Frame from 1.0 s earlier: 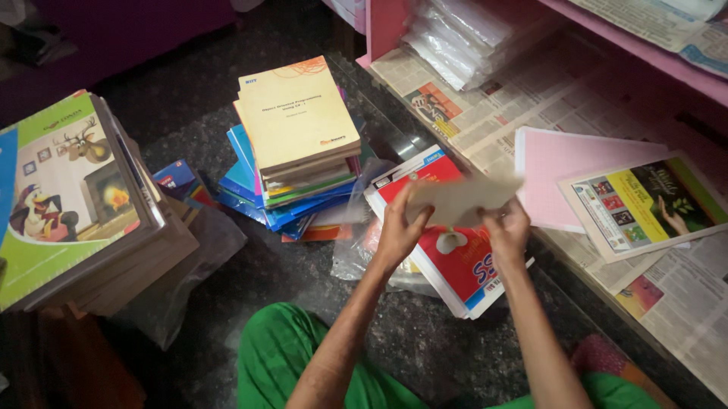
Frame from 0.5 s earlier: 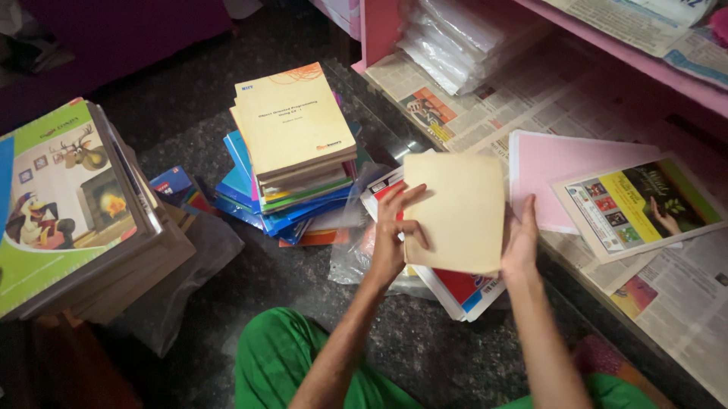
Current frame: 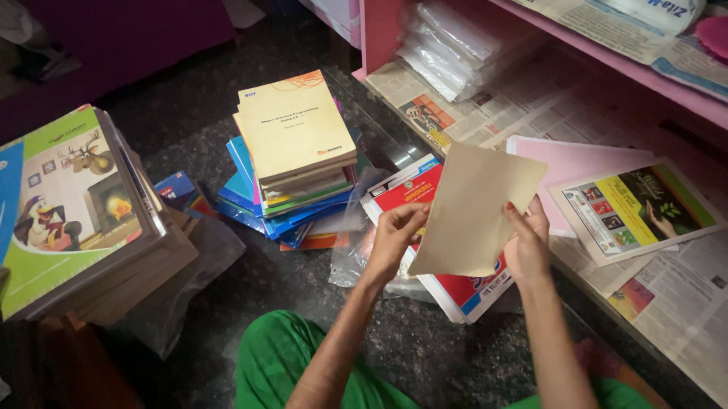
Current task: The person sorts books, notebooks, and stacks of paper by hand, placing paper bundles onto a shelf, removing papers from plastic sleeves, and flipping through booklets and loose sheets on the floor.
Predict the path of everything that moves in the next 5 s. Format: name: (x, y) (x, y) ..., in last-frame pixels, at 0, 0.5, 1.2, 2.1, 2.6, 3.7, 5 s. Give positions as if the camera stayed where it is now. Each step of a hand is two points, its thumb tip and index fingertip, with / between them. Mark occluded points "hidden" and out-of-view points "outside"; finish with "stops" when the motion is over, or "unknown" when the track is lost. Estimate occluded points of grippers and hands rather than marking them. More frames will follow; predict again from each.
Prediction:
beige paper sheet: (474, 211) (473, 214) (479, 210) (567, 191) stops
SSS notebook with red and rabbit-print covers: (423, 216) (423, 216) (423, 216) (423, 216) (446, 240) (491, 257) (469, 257)
left hand: (422, 210)/(434, 209) (434, 208)/(441, 209) (429, 212)/(422, 190) (401, 248)/(380, 235) (421, 252)/(395, 241) (412, 226)/(422, 230) (399, 232)/(411, 230)
right hand: (504, 206)/(510, 182) (505, 207)/(503, 186) (521, 206)/(519, 189) (501, 231)/(494, 237) (471, 248)/(496, 227) (550, 228)/(503, 221) (543, 235)/(503, 232)

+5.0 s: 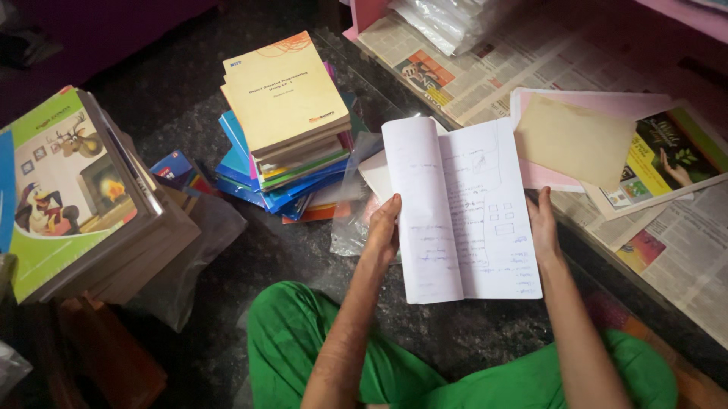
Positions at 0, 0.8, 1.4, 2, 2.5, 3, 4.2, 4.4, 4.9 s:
SSS notebook with red and rabbit-print covers: (458, 211) (463, 214) (466, 211) (464, 210) (455, 207) (459, 210) (620, 146) stops
bundle of white handwritten sheets: (377, 174) (377, 174) (377, 174) (377, 174) (377, 174) (377, 174) (377, 174) (440, 197) (443, 166)
left hand: (397, 197)/(410, 195) (405, 198)/(415, 198) (406, 198)/(417, 198) (401, 189)/(407, 195) (389, 188)/(398, 203) (397, 189)/(402, 196) (393, 214)/(389, 206) (406, 209)/(397, 203) (457, 177)/(441, 154)
right hand: (548, 190)/(506, 191) (541, 193)/(502, 197) (540, 194)/(501, 196) (537, 193)/(501, 197) (524, 196)/(497, 199) (530, 196)/(498, 201) (576, 186)/(576, 173) (534, 191)/(527, 185) (453, 222)/(462, 162)

